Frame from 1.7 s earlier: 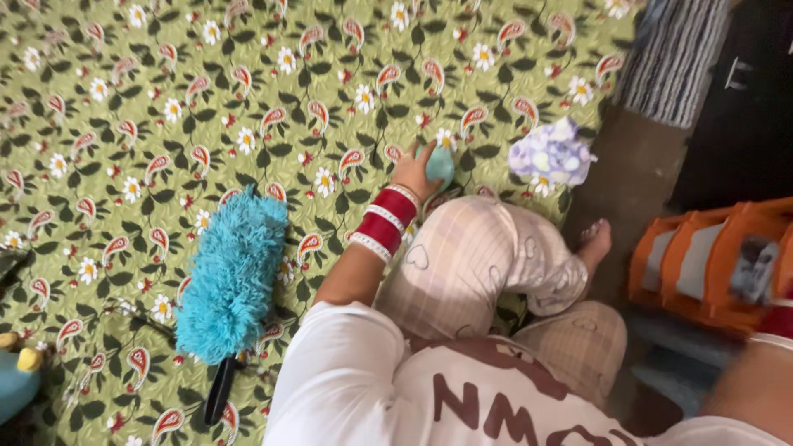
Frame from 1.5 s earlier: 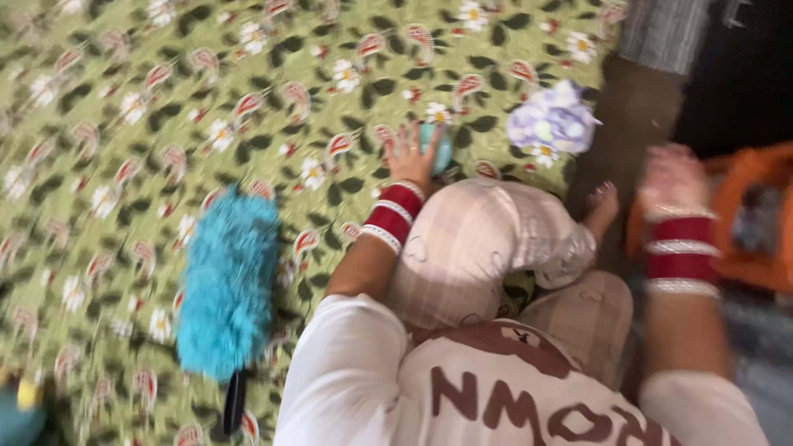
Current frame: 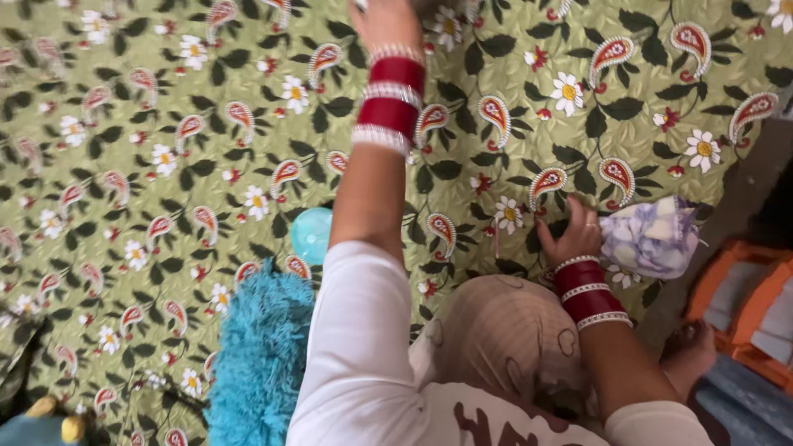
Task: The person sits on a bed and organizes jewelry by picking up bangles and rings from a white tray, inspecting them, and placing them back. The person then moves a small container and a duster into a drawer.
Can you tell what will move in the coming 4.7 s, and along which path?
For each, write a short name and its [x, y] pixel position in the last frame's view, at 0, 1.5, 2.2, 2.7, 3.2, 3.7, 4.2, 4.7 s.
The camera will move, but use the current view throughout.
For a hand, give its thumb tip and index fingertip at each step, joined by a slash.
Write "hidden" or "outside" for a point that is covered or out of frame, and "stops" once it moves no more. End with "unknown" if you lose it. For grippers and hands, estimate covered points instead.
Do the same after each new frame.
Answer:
white plastic tray: hidden [443, 152] [429, 153] [438, 143] [438, 143] [438, 143] [448, 166] [509, 248]
left hand: [417, 20]/[418, 4] [403, 291]/[418, 275] [401, 292]/[420, 275] [403, 423]/[401, 411] outside [497, 256]/[475, 227] [416, 253]/[390, 228] [420, 240]/[394, 222]
right hand: [539, 224]/[570, 198] [514, 233]/[523, 213] [634, 275]/[638, 257] [656, 388]/[659, 369] [510, 379]/[529, 352] [525, 410]/[546, 376] [471, 279]/[458, 263] [597, 357]/[578, 350]

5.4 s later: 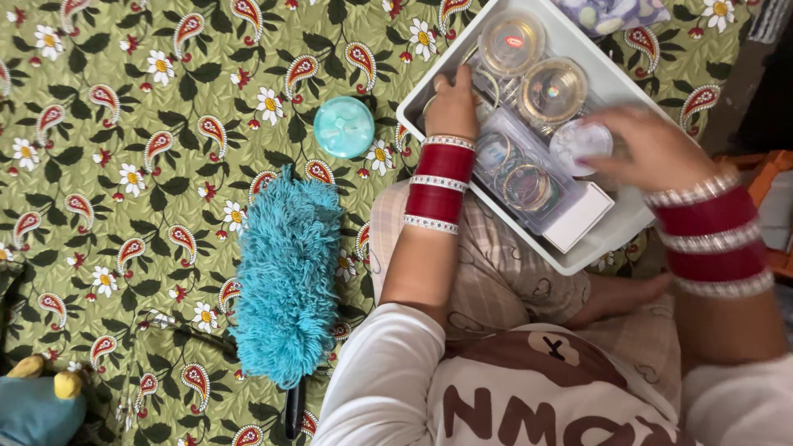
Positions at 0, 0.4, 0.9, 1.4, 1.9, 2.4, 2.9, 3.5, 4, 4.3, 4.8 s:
clear round bangle box with hologram sticker: [553, 90] [542, 88] [606, 123] [667, 183] [671, 193] [559, 217] [561, 195] [533, 160] stops
round bangle box base with thin bangles: [512, 84] [512, 84] [512, 84] [512, 84] [512, 84] [512, 84] [512, 84] [606, 155] [626, 152] [712, 173] [690, 242]
clear plastic bangle box lid: [512, 83] [512, 83] [512, 83] [512, 83] [512, 83] [512, 83] [512, 83] [606, 154] [630, 148] [728, 171] [702, 244]
thin pale gold bangle: [472, 94] [450, 107] [442, 110] [440, 96] [434, 88] [469, 173] [481, 172] [454, 165] [449, 164] [452, 164] [459, 166]
bunch of ornate gold bangles: hidden hidden hidden hidden hidden hidden hidden hidden hidden [697, 175] [689, 242]
left hand: [466, 97]/[463, 70] [465, 106]/[480, 55] [459, 112]/[478, 55] [459, 122]/[478, 78] [436, 105]/[408, 49] [523, 240]/[545, 171] [541, 236]/[545, 162] [522, 193]/[511, 128] [521, 190]/[509, 125] [523, 188]/[509, 123] [534, 191]/[513, 133]
right hand: [579, 165]/[580, 126] [532, 130]/[548, 61] [597, 141]/[624, 90] [649, 196]/[690, 155] [656, 205]/[700, 165] [539, 240]/[564, 193] [545, 222]/[580, 202] [606, 191]/[614, 129] [639, 188]/[654, 114] [706, 228]/[774, 131] [698, 276]/[715, 217]

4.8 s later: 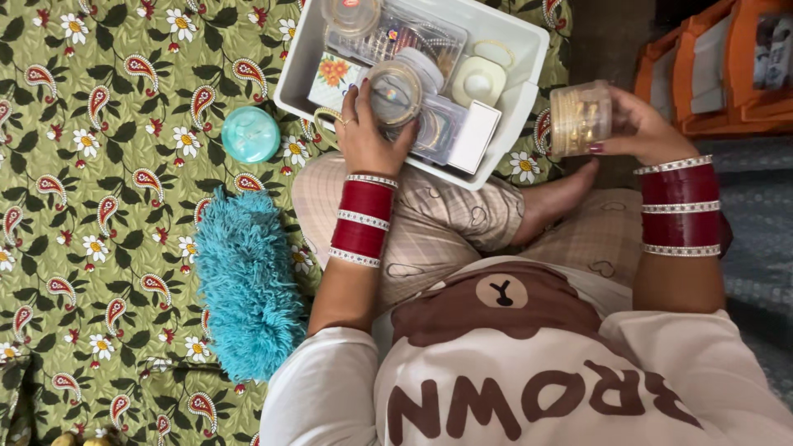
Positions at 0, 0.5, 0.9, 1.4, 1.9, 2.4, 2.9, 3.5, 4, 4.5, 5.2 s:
round bangle box base with thin bangles: [577, 120] [546, 167] [472, 152] [468, 144] [469, 143] [467, 148] [468, 146] [461, 146] stops
clear plastic bangle box lid: [587, 118] [556, 164] [474, 150] [470, 142] [472, 143] [471, 148] [518, 83] [511, 79] [504, 76] [514, 106] [514, 106]
thin pale gold bangle: [333, 126] [431, 143] [395, 148] [394, 159] [390, 160] [388, 159] [390, 134] [397, 126] hidden hidden [406, 175]
bunch of ornate gold bangles: [579, 121] [549, 168] [474, 151] [469, 143] [471, 141] [469, 145] [470, 145] [464, 145] [422, 132] [409, 134] [418, 165]
left hand: [413, 125]/[364, 79] [505, 200]/[487, 131] [479, 190]/[449, 119] [459, 182]/[432, 136] [464, 181]/[434, 141] [466, 179]/[433, 141] [460, 143]/[438, 115] [446, 134]/[442, 120] [399, 113]/[399, 97] [400, 115]/[392, 87] [404, 153]/[368, 91]
right hand: [595, 148]/[593, 90] [562, 207]/[564, 121] [500, 158]/[498, 132] [467, 182]/[479, 100] [472, 180]/[477, 101] [470, 176]/[474, 83] [531, 89]/[533, 72] [518, 103]/[537, 73] [505, 108]/[537, 68] [456, 164]/[465, 143] [468, 170]/[474, 160]

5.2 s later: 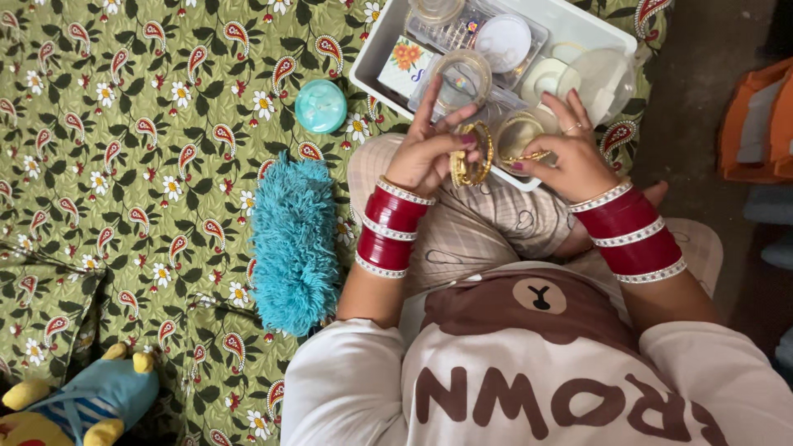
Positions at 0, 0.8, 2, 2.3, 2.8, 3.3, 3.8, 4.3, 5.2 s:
clear plastic bangle box lid: [597, 84] [597, 84] [597, 84] [597, 84] [597, 84] [597, 84] [597, 84] [581, 90] [525, 63]
thin pale gold bangle: [458, 161] [475, 168] [494, 172] [501, 173] [475, 170] [472, 174] [469, 178] [467, 182] [449, 144]
bunch of ornate gold bangles: [472, 154] [486, 163] [507, 197] [515, 198] [547, 214] [547, 189] [541, 173] [502, 143] [461, 111]
left hand: [462, 139]/[437, 75] [478, 136]/[473, 90] [500, 208]/[511, 109] [492, 200]/[503, 106] [500, 195]/[502, 107] [516, 194]/[526, 136] [550, 212]/[537, 120] [478, 156]/[488, 93] [433, 108]/[447, 72]
right hand: [522, 169]/[530, 159] [546, 143]/[547, 132] [527, 179]/[524, 165] [520, 191]/[528, 164] [556, 198]/[547, 194] [547, 169]/[540, 155] [547, 164]/[535, 130] [622, 90]/[651, 49] [566, 69]/[561, 44]

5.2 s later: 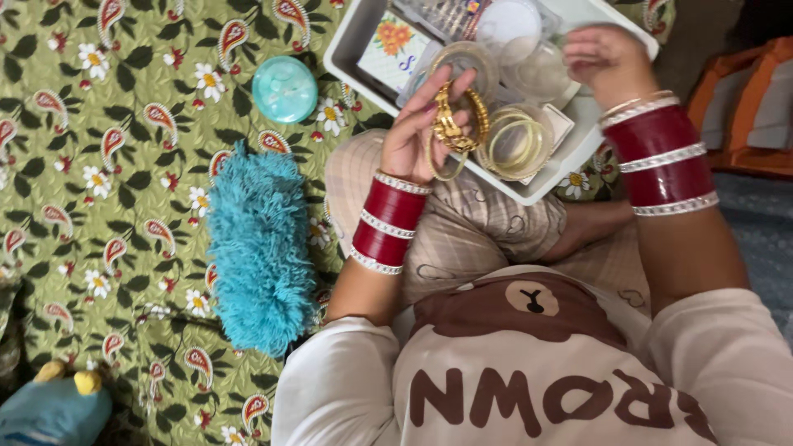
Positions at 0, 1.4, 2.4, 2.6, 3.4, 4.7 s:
thin pale gold bangle: [446, 155] [447, 148] [449, 149] [450, 148] [453, 177] [526, 255]
bunch of ornate gold bangles: [461, 118] [458, 116] [458, 120] [459, 120] [463, 133] [563, 220]
left hand: [430, 113]/[446, 68] [431, 102]/[454, 69] [431, 103]/[459, 72] [433, 104]/[461, 72] [434, 125]/[461, 78] [585, 232]/[616, 193]
right hand: [572, 64]/[570, 35] [595, 35]/outside [528, 194]/[518, 171] [515, 203]/[506, 162] [515, 221]/[518, 179] [535, 253]/[538, 194]

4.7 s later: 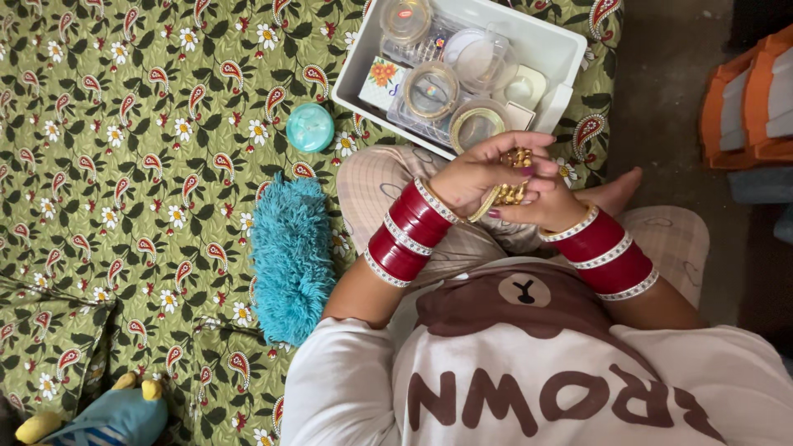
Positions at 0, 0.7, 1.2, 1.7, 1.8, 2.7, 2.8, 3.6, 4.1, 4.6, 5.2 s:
clear plastic bangle box lid: [484, 64] [484, 64] [484, 64] [484, 64] [484, 64] [484, 64] [484, 64] [484, 64] [496, 65] [485, 121] [480, 126]
thin pale gold bangle: [483, 204] hidden hidden [492, 125] [485, 125] hidden hidden hidden hidden hidden hidden
bunch of ornate gold bangles: [514, 175] [564, 164] [577, 163] [574, 153] [574, 154] [507, 122] [480, 127] stops
left hand: [524, 174]/[548, 141] [442, 146]/[465, 77] [437, 143]/[430, 80] [481, 145]/[494, 105] [480, 139]/[497, 113] [462, 126]/[470, 104] [455, 122]/[453, 101] [465, 131]/[461, 106] [459, 124]/[460, 108] [468, 143]/[462, 108] [464, 147]/[466, 120]
right hand: [501, 212]/[497, 162] [605, 169]/[542, 133] [617, 170]/[557, 135] [581, 164]/[560, 120] [581, 164]/[563, 121] [502, 158]/[506, 89] [485, 160]/[477, 97] [473, 153]/[469, 93] [540, 36]/[532, 52] [497, 145]/[489, 128] [489, 152]/[472, 128]

